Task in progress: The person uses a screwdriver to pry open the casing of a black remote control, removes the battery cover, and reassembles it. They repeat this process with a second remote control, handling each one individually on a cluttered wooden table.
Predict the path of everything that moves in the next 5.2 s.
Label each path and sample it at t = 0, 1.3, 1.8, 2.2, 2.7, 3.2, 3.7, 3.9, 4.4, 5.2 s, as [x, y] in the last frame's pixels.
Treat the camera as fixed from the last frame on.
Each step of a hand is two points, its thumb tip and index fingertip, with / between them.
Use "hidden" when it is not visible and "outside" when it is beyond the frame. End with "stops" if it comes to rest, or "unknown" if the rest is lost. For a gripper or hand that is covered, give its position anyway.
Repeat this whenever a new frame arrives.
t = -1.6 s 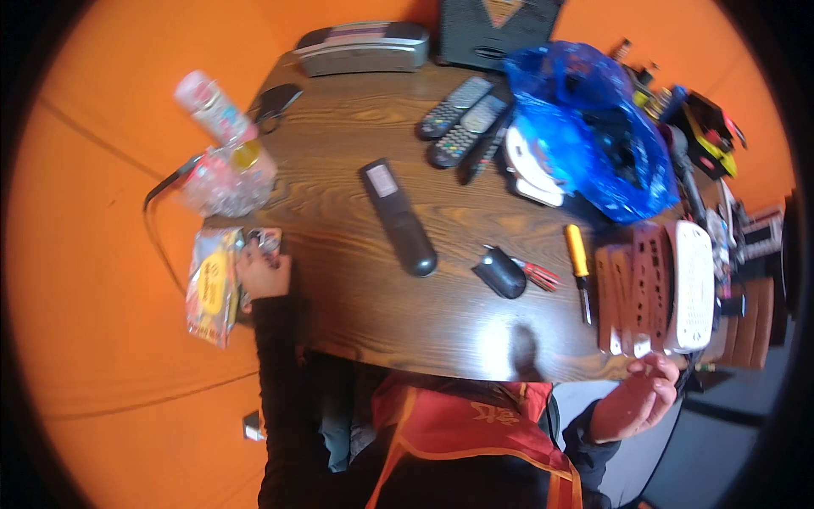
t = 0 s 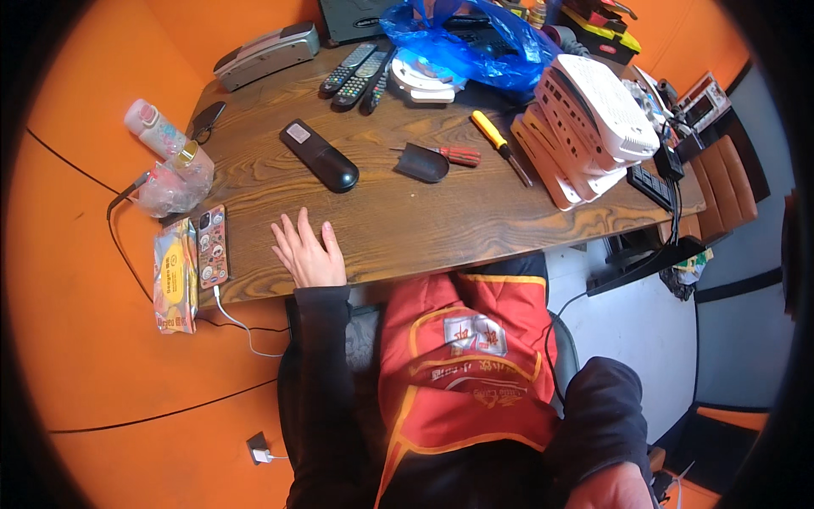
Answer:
black remote control with white label: [318, 155] [318, 155] [318, 155] [318, 155] [317, 157] [310, 136] [321, 120] [330, 113] [313, 128] [297, 127]
black battery cover: [334, 172] [334, 172] [334, 172] [334, 172] [329, 172] [324, 171] [334, 147] [353, 148] [333, 159] hidden
red-handled screwdriver: [448, 153] [448, 153] [448, 153] [448, 153] [436, 148] [439, 115] [442, 120] [442, 119] [418, 98] [418, 98]
left hand: [325, 225]/[300, 208] [328, 246]/[303, 227] [325, 233]/[303, 219] [318, 235]/[295, 216] [340, 169]/[287, 150] [289, 146]/[309, 127] [311, 132]/[319, 109] [338, 131]/[315, 106] [297, 132]/[314, 123] [332, 141]/[287, 138]

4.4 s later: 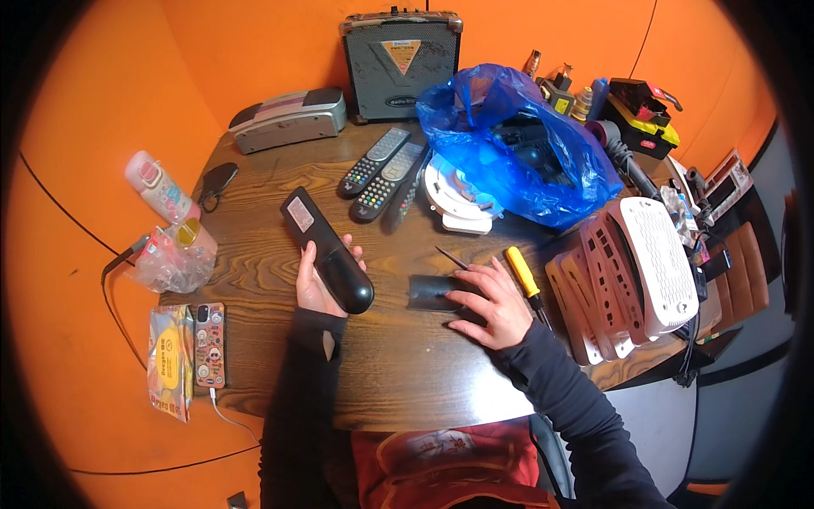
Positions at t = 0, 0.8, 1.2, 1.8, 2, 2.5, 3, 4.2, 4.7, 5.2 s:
black remote control with white label: [326, 249] [308, 242] [316, 263] stops
black remote control with printed back: [407, 188] [408, 196] [409, 239] [315, 240] [346, 241] [368, 252] [370, 249] [384, 253] [387, 260] [363, 257]
black battery cover: [434, 293] [434, 293] [434, 293] [429, 280] [444, 275] [426, 293] [418, 296] [415, 305] [418, 311] [403, 299]
black battery cover: [346, 282] hidden hidden hidden hidden [326, 291] stops
left hand: [308, 241]/[329, 228] [348, 253]/[298, 236] [351, 257]/[312, 230] [314, 245]/[312, 218] [350, 253]/[352, 224] [413, 301]/[373, 236] [414, 296]/[383, 238] [416, 298]/[399, 251] [413, 299]/[401, 263] [390, 277]/[383, 246]
right hand: [457, 322]/[455, 294] [442, 236]/[426, 216] [471, 300]/[466, 305] [445, 296]/[444, 276] [458, 279]/[448, 259] [438, 294]/[444, 287] [428, 303]/[441, 289] [424, 315]/[418, 298] [422, 315]/[420, 299] [413, 334]/[410, 286]

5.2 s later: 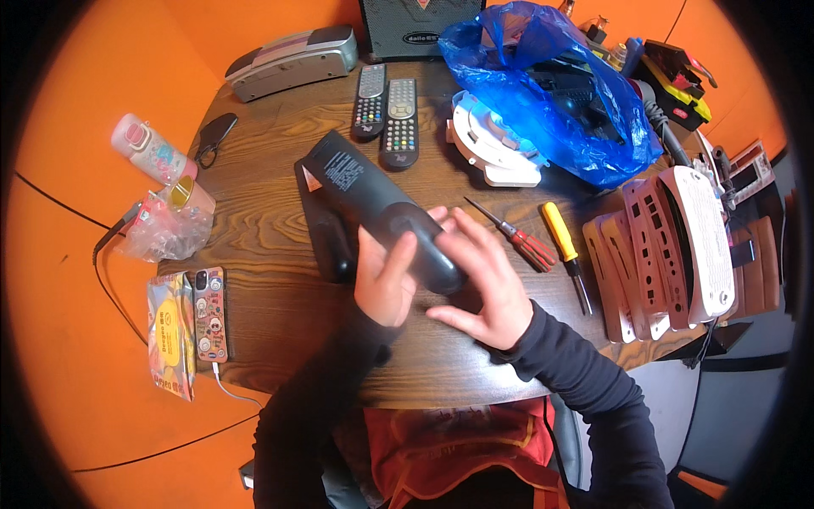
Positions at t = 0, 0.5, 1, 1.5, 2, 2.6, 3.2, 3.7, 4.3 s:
black remote control with printed back: [382, 209] [363, 254] [353, 277] [357, 278] [358, 253] [362, 263] [361, 246] [430, 113] [428, 125]
black battery cover: [429, 260] [412, 292] [404, 309] [412, 314] [427, 267] [434, 274] [426, 280] hidden hidden
left hand: [414, 233]/[404, 196] [301, 213]/[355, 194] [302, 223]/[318, 210] [301, 239]/[309, 214] [244, 223]/[261, 191] [240, 232]/[251, 218] [234, 217]/[263, 179] [369, 222]/[317, 188] [322, 204]/[298, 181]
right hand: [439, 300]/[437, 244] [427, 332]/[410, 284] [439, 326]/[420, 308] [442, 332]/[408, 297] [473, 267]/[442, 248] [467, 286]/[438, 251] [454, 293]/[427, 262] [436, 155]/[445, 130] [342, 306]/[351, 285]

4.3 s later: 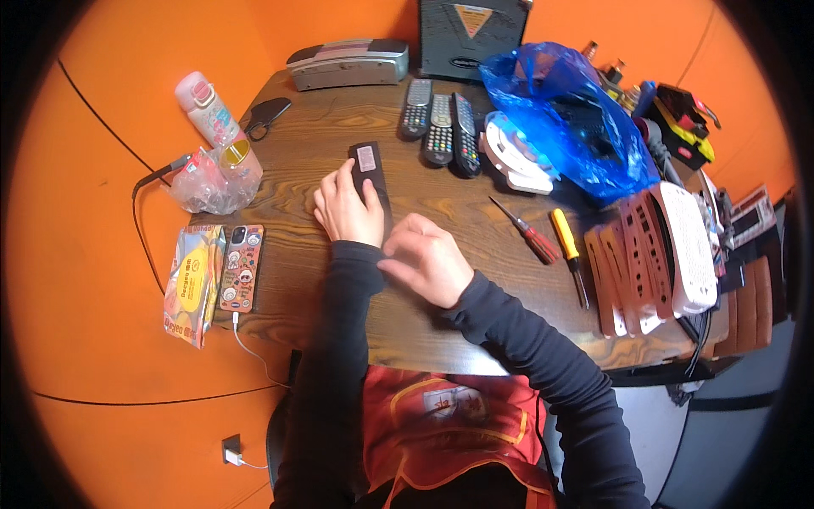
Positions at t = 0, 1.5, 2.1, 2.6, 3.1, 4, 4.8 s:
black remote control with white label: [374, 185] [374, 185] [373, 183] [416, 179] [434, 179] [459, 192] [465, 199]
black battery cover: hidden [377, 227] hidden hidden [439, 231] [446, 246] [448, 256]
red-handled screwdriver: [528, 233] [528, 233] [518, 224] [524, 240] [527, 261] [514, 267] [518, 271]
left hand: [369, 183]/[352, 161] [457, 175]/[455, 164] [384, 191]/[352, 175] [403, 168]/[429, 166] [401, 177]/[442, 177] [431, 187]/[448, 174] [444, 195]/[452, 182]
right hand: [381, 263]/[391, 247] [315, 425]/[303, 419] [504, 265]/[510, 240] [530, 252]/[525, 225] [521, 267]/[524, 242] [514, 272]/[516, 250] [518, 278]/[515, 260]

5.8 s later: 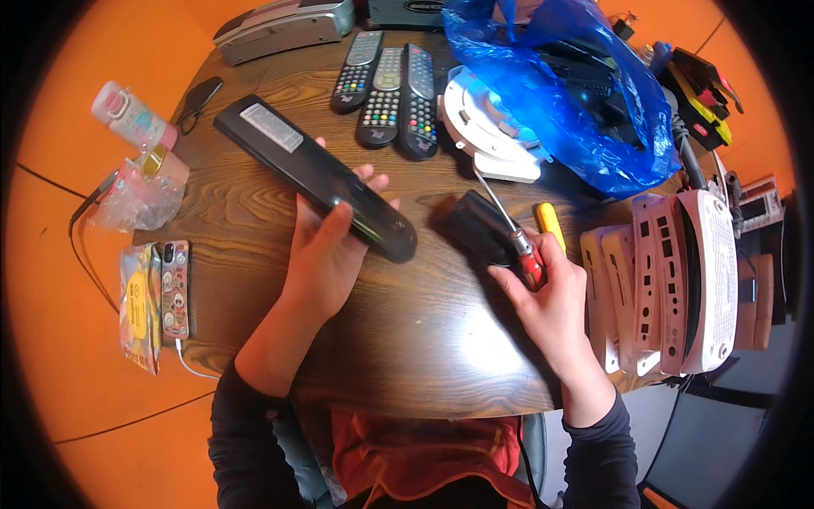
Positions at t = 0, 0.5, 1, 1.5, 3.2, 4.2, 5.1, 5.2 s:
black remote control with white label: [320, 178] [326, 194] [327, 187] [320, 182] [336, 182] [414, 192] [407, 191] [407, 193]
red-handled screwdriver: [523, 246] [509, 262] [499, 273] [490, 280] [470, 300] [491, 268] [486, 266] [485, 267]
left hand: [346, 204]/[328, 149] [311, 188]/[342, 153] [324, 188]/[360, 160] [324, 184]/[334, 152] [350, 201]/[358, 159] [404, 251]/[404, 208] stops
right hand: [494, 272]/[522, 248] [494, 280]/[511, 261] [488, 296]/[505, 269] [482, 306]/[493, 266] [477, 311]/[454, 276] [501, 287]/[498, 255] [502, 288]/[494, 260] [502, 288]/[494, 260]

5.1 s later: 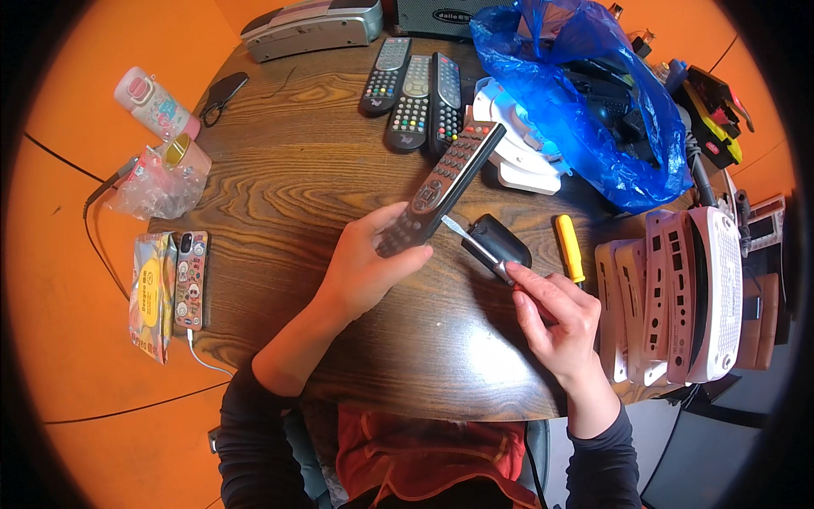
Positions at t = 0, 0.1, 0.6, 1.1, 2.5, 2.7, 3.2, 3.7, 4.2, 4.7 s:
black remote control with white label: [434, 196] [433, 198] [366, 191] [349, 183] [407, 189] [416, 194] [420, 192] [423, 201] [422, 209] [426, 216]
red-handled screwdriver: [506, 272] [505, 272] [518, 271] [498, 279] [505, 289] [503, 289] [500, 288] [497, 287] [496, 284] [510, 289]
left hand: [430, 251]/[424, 212] [429, 251]/[424, 213] [380, 197]/[405, 176] [403, 216]/[388, 178] [439, 253]/[420, 212] [435, 255]/[419, 210] [426, 254]/[414, 207] [418, 255]/[400, 216] [419, 261]/[405, 228] [421, 260]/[430, 232]
right hand: [521, 293]/[515, 266] [520, 293]/[514, 266] [527, 297]/[523, 265] [511, 303]/[504, 275] [512, 307]/[508, 275] [511, 307]/[506, 275] [506, 306]/[502, 275] [503, 307]/[500, 278] [499, 307]/[497, 276] [511, 305]/[509, 274]

